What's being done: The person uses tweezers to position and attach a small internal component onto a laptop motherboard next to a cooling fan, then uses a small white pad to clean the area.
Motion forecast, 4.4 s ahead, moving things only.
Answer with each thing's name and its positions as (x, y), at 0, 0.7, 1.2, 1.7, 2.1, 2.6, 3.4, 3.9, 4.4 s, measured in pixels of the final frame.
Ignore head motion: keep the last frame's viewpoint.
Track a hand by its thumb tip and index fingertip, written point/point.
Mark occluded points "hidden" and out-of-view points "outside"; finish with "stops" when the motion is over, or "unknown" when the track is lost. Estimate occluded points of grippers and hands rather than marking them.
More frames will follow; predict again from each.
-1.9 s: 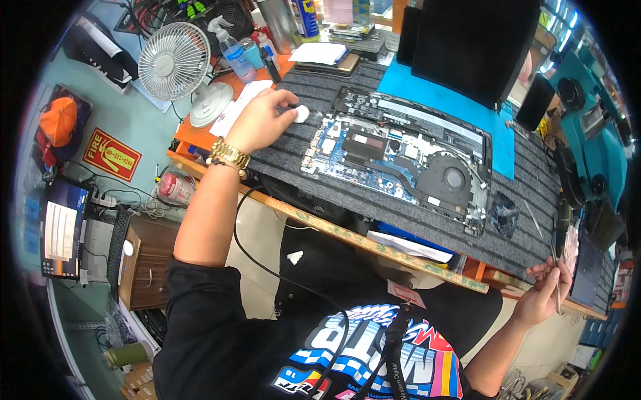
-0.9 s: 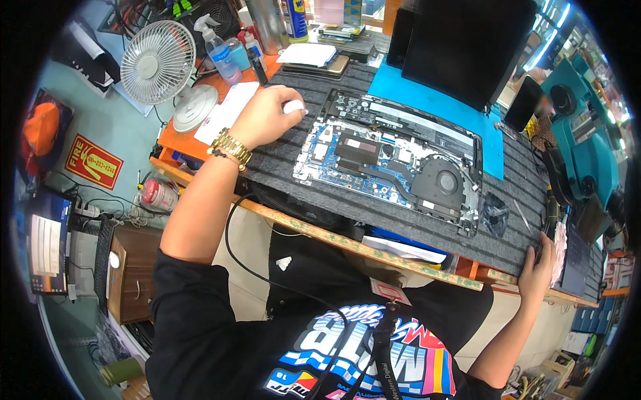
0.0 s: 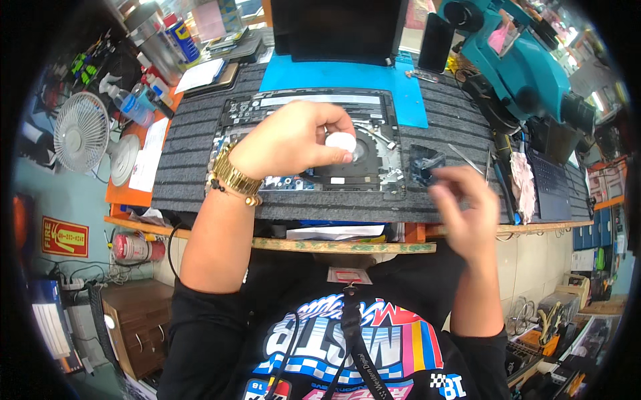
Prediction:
white cotton ball: (340, 142) (337, 146) (336, 139) (342, 145) (338, 139) (346, 145) (297, 94) (208, 115) (203, 120)
small cotton tuft: hidden hidden hidden hidden hidden hidden (383, 140) (399, 141) (408, 149)
left hand: (347, 159)/(346, 137) (347, 167)/(342, 146) (348, 159)/(346, 143) (351, 162)/(349, 146) (348, 157)/(346, 143) (354, 163)/(350, 145) (313, 105)/(305, 95) (213, 115)/(199, 102) (392, 159)/(397, 138)
right hand: (432, 190)/(439, 174) (362, 157)/(363, 154) (360, 154)/(362, 153) (361, 153)/(363, 150) (370, 150)/(373, 152) (363, 151)/(365, 150) (385, 141)/(386, 144) (406, 143)/(405, 143) (417, 151)/(411, 150)

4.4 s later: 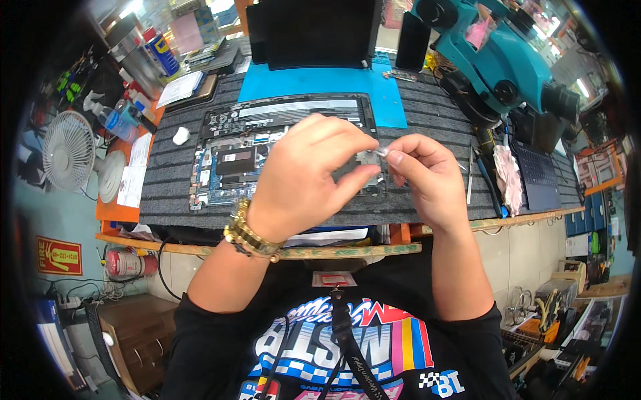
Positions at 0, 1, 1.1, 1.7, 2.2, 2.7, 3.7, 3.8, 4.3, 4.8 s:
metal tweezers: (470, 176) (470, 176) (470, 176) (470, 176) (470, 166) (480, 169) (487, 189) (493, 187) (490, 198) (448, 192)
thin flat metal pry blade: (462, 166) (462, 166) (462, 166) (462, 166) (462, 166) (462, 166) (462, 166) (462, 162) (424, 173) (362, 192)
small cotton tuft: (382, 152) (384, 160) (384, 160) (380, 162) (394, 179) (400, 205) stops
left hand: (364, 164)/(368, 143) (374, 163)/(378, 155) (376, 167)/(378, 157) (375, 163)/(372, 160) (386, 179)/(386, 177) (388, 208)/(399, 187) (439, 148)/(442, 145) (439, 150)/(443, 146) (349, 189)/(354, 182) (346, 202)/(350, 195)
right hand: (391, 154)/(385, 153) (386, 165)/(386, 153) (387, 165)/(388, 155) (403, 168)/(405, 159) (467, 184)/(475, 173) (481, 186)/(477, 176) (488, 199)/(480, 186) (488, 204)/(485, 182) (484, 198)/(476, 191) (438, 195)/(439, 185)

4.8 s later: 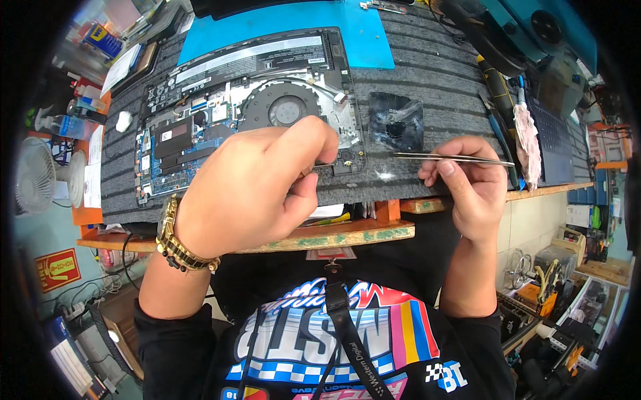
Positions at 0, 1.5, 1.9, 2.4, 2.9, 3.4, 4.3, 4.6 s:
metal tweezers: (454, 158) (431, 167) (417, 179) (409, 185) stops
thin flat metal pry blade: (322, 166) (303, 162) (310, 151) (320, 153) (328, 162) stops
small cotton tuft: (385, 176) (372, 160) (366, 152) stops
left hand: (306, 177)/(309, 169) (322, 174)/(319, 168) (325, 163)/(325, 153) (327, 162)/(331, 152) (330, 166)/(334, 157) stops
right hand: (440, 161)/(441, 147) (419, 173)/(423, 166) (404, 176)/(410, 168) (400, 181)/(402, 174) (396, 184)/(398, 175) (396, 183)/(399, 175) (394, 175)/(396, 169) (396, 176)/(398, 170)

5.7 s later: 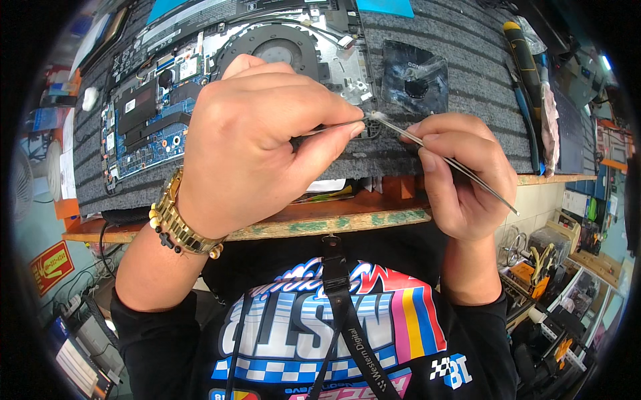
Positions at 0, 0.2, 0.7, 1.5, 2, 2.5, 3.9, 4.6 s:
metal tweezers: (448, 161) (445, 159) (455, 141) (457, 135) (454, 135) (455, 128) (452, 137) (462, 141)
thin flat metal pry blade: (330, 127) (330, 126) (330, 125) (342, 116) (340, 114) (342, 115) (345, 109) (344, 124)
right hand: (416, 145)/(424, 138) (415, 144)/(423, 137) (419, 129)/(422, 120) (412, 121)/(417, 115) (421, 119)/(416, 112) (415, 117)/(409, 109) (413, 123)/(410, 115) (427, 125)/(427, 116)

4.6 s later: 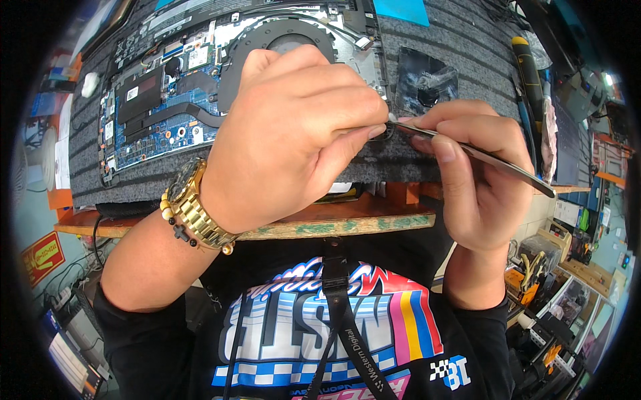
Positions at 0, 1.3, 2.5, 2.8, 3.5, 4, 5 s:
metal tweezers: (473, 153) (459, 162) (464, 142) (461, 126) (467, 99) (462, 111) (461, 130)
thin flat metal pry blade: (359, 128) (356, 119) (350, 129) (350, 128) (345, 123) (349, 120) (346, 117)
right hand: (440, 135)/(441, 127) (424, 141)/(421, 136) (424, 130)/(418, 122) (418, 119)/(413, 115) (419, 103)/(419, 104) (419, 112)/(414, 110) (420, 123)/(413, 117)

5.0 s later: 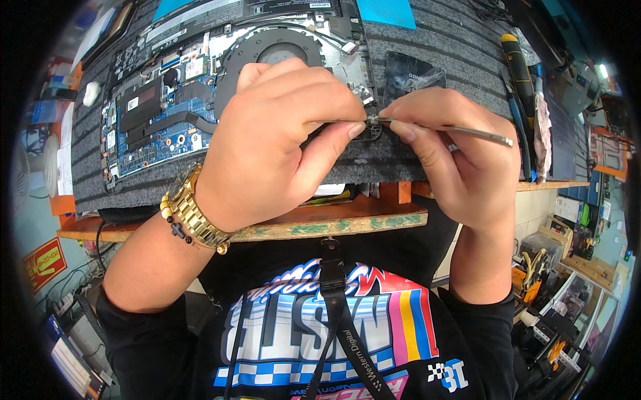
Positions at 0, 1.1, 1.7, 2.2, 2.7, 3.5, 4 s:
metal tweezers: (446, 129) (439, 118) (446, 125) (446, 128) (443, 133) (437, 127) (448, 125)
right hand: (405, 124)/(398, 119) (395, 118)/(392, 116) (401, 124)/(394, 119) (404, 126)/(398, 120) (396, 125)/(396, 121) (392, 125)/(386, 124) (405, 119)/(401, 117)

